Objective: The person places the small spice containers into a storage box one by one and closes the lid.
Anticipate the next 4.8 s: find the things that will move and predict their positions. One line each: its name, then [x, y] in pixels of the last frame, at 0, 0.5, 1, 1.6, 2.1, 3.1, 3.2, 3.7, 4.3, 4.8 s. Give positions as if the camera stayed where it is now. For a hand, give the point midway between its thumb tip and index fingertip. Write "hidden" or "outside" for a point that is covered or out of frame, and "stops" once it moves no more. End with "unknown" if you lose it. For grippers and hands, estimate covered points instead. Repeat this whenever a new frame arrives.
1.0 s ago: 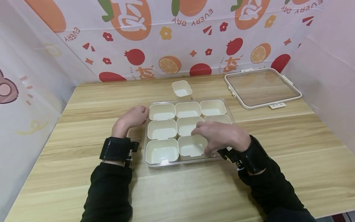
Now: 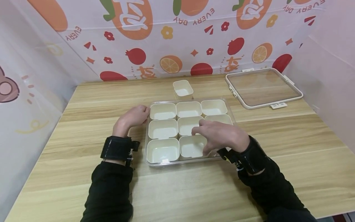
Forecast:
right hand: [189, 147] [187, 148] [188, 146] [190, 143] [191, 130] [186, 100] [185, 94] [182, 80] [178, 80] [175, 82]

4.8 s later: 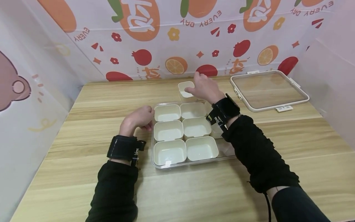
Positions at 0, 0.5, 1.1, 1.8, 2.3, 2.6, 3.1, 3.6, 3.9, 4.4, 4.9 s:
small cream spice container: [187, 91] [187, 91] [187, 91] [186, 91] [184, 88] [185, 86] [189, 85] [191, 86] [194, 89] [200, 93] [207, 93]
right hand: [181, 84] [179, 89] [179, 93] [179, 92] [177, 88] [179, 86] [185, 85] [189, 84] [191, 86] [197, 90] [205, 91]

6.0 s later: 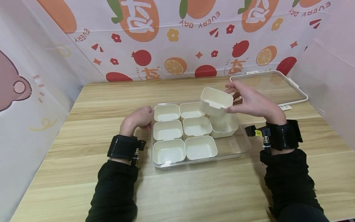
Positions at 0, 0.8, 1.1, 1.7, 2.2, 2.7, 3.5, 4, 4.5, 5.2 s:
small cream spice container: [216, 101] [221, 107] [224, 109] [227, 118] [228, 125] [230, 133] [232, 138] [230, 141] stops
right hand: [216, 98] [221, 104] [224, 107] [228, 114] [229, 122] [231, 129] [234, 133] [229, 137] [229, 141] [225, 142]

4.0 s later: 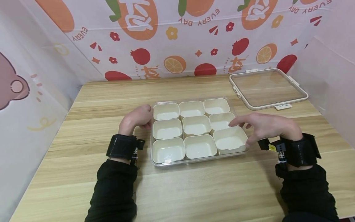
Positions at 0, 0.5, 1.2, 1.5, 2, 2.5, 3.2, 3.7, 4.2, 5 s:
right hand: [229, 136] [228, 140] [225, 141] [225, 141] [221, 131] [223, 109] [225, 112] [225, 112] [241, 99] [264, 99]

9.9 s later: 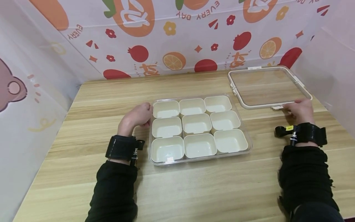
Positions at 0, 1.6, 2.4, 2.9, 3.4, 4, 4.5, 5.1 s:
clear lid with cream rim and latches: [270, 87] [272, 87] [274, 84] [275, 82] [274, 72] [268, 62] [257, 61] [243, 63]
left hand: [143, 110] [143, 111] [143, 111] [143, 111] [142, 108] [137, 89] [137, 84] [138, 82]
right hand: [276, 107] [281, 99] unknown

